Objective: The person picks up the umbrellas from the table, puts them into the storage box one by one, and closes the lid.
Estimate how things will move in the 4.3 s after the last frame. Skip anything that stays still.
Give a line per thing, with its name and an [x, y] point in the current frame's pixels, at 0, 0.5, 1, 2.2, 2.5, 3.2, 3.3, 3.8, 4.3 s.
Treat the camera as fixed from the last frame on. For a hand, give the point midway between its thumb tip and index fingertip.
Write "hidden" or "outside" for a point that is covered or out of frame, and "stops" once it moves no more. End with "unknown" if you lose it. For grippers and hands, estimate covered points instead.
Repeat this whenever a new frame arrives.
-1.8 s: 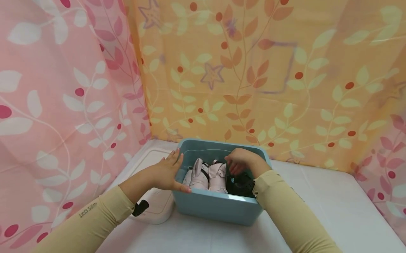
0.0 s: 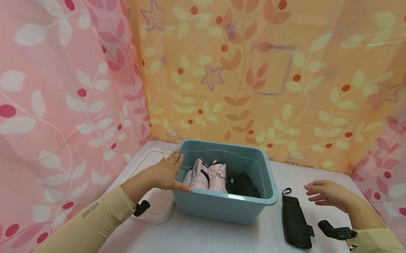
black folded umbrella: [296, 221] [296, 221] [294, 221] [286, 154] [263, 153] [240, 164] [240, 165] [239, 170] [232, 179]
right hand: [306, 191] [299, 212] [292, 211] [284, 146] [261, 143] [240, 156] [240, 158] [240, 165] [240, 160]

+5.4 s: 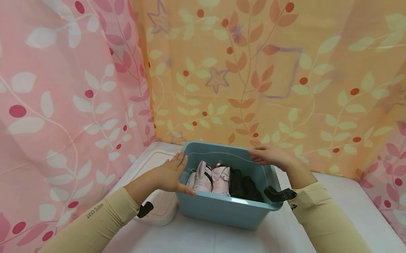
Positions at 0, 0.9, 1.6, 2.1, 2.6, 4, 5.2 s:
right hand: [249, 152] [273, 165] [268, 184] [266, 185] unknown

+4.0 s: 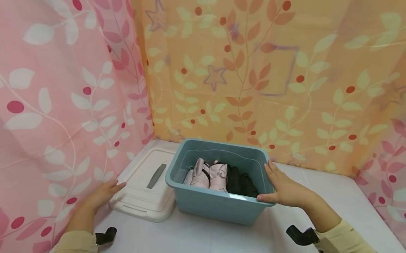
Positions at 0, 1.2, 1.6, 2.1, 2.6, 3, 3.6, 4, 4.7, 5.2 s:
white box lid with gray handle: [155, 178] [155, 178] [153, 174] [155, 171] [158, 169] [159, 168] [161, 163] [158, 154] [151, 128] [148, 110]
left hand: [120, 183] [117, 186] [111, 182] [115, 174] [122, 173] [125, 172] [124, 163] [119, 155] [108, 128] [97, 110]

